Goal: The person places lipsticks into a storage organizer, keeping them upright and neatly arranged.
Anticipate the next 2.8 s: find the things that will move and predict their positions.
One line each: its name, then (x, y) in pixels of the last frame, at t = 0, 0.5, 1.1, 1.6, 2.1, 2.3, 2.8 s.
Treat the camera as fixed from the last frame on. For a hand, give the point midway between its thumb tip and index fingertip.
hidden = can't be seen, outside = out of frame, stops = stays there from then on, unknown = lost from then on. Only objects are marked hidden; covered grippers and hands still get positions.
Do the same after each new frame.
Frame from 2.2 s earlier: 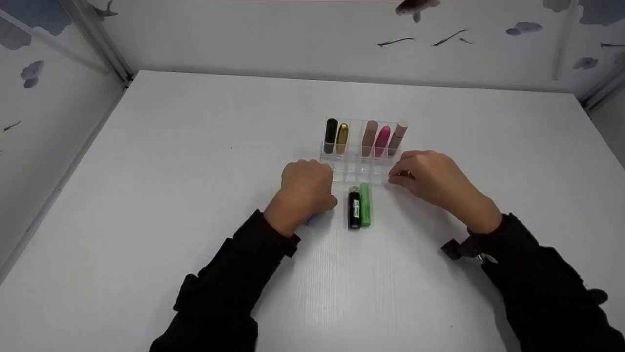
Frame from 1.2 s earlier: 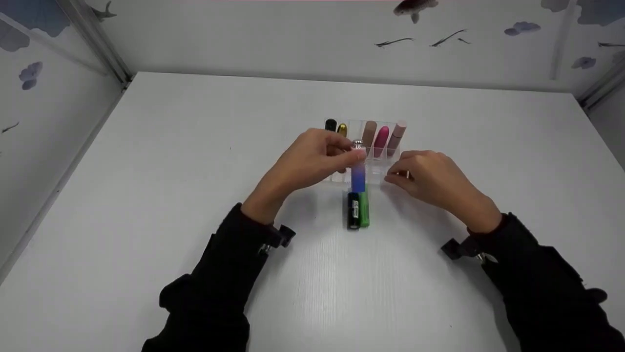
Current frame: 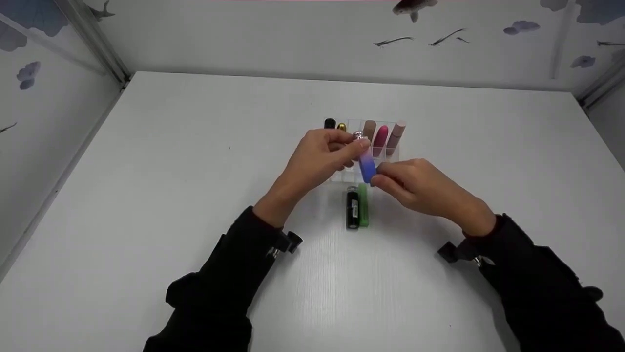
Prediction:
blue and pink gradient lipstick: (364, 158) (364, 159) (363, 158) (362, 157) (362, 148) (358, 142) hidden
left hand: (370, 149) (371, 146) (374, 144) (373, 143) (369, 136) (367, 134) unknown
right hand: (380, 187) (378, 192) (374, 197) (371, 198) (392, 183) (396, 181) unknown

